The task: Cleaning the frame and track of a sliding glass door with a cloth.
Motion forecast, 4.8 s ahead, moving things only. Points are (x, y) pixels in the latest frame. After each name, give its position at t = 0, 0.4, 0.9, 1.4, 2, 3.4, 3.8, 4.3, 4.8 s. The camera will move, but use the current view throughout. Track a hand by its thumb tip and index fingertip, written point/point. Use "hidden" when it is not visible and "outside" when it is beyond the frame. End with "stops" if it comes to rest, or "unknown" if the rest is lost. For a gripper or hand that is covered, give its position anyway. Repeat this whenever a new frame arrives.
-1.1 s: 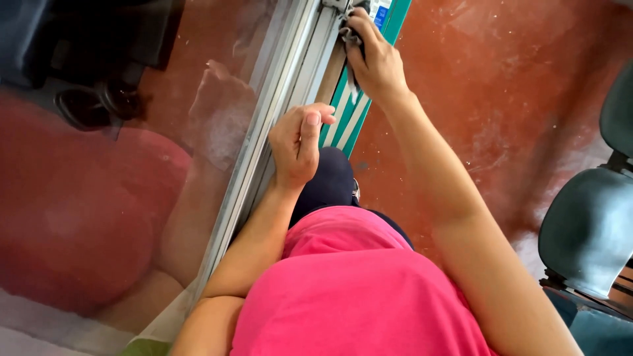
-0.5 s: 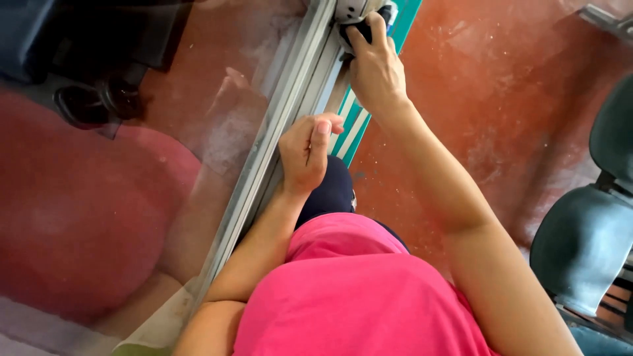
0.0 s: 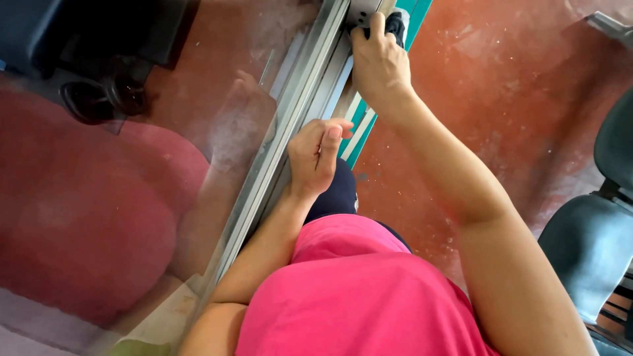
dark gray cleaning cloth: (388, 26) (371, 63) (404, 112) (404, 124) (395, 102) (344, 104) (351, 96) (394, 118) (399, 167)
left hand: (338, 128)/(349, 129) (333, 130)/(347, 132) (327, 130)/(344, 130) (327, 128)/(347, 130) (335, 132)/(349, 134) (331, 134)/(351, 137) (335, 138)/(354, 140) (335, 139)/(350, 144) (379, 197)/(363, 136)
right hand: (370, 56)/(363, 40) (381, 51)/(368, 32) (413, 78)/(404, 75) (386, 101)/(392, 90) (406, 86)/(412, 80) (330, 152)/(328, 124) (337, 140)/(335, 116) (423, 91)/(403, 92) (414, 133)/(399, 130)

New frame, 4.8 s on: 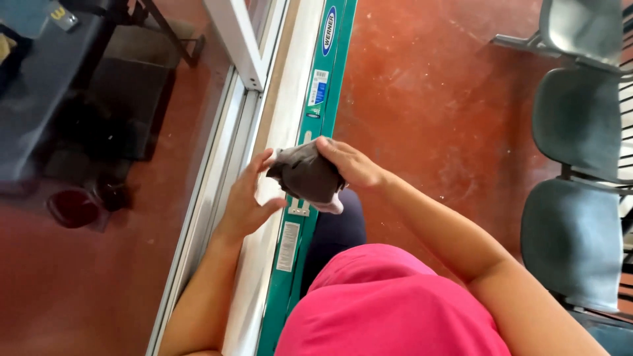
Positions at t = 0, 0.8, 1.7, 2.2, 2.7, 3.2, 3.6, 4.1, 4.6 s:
dark gray cleaning cloth: (309, 174) (258, 147) (290, 24) outside (293, 3) (287, 22) (294, 23) (432, 124) (497, 159)
left hand: (292, 202)/(269, 150) (275, 159)/(272, 143) (313, 33)/(310, 28) (316, 17)/(312, 6) (311, 25)/(312, 16) (310, 43)/(307, 32) (317, 37)/(318, 31) (450, 102)/(435, 103) (507, 140)/(507, 144)
right hand: (309, 140)/(307, 144) (301, 152)/(292, 133) (327, 92)/(321, 92) (329, 92)/(325, 94) (318, 98)/(314, 101) (319, 107)/(315, 109) (406, 105)/(405, 101) (529, 169)/(497, 173) (560, 206)/(556, 201)

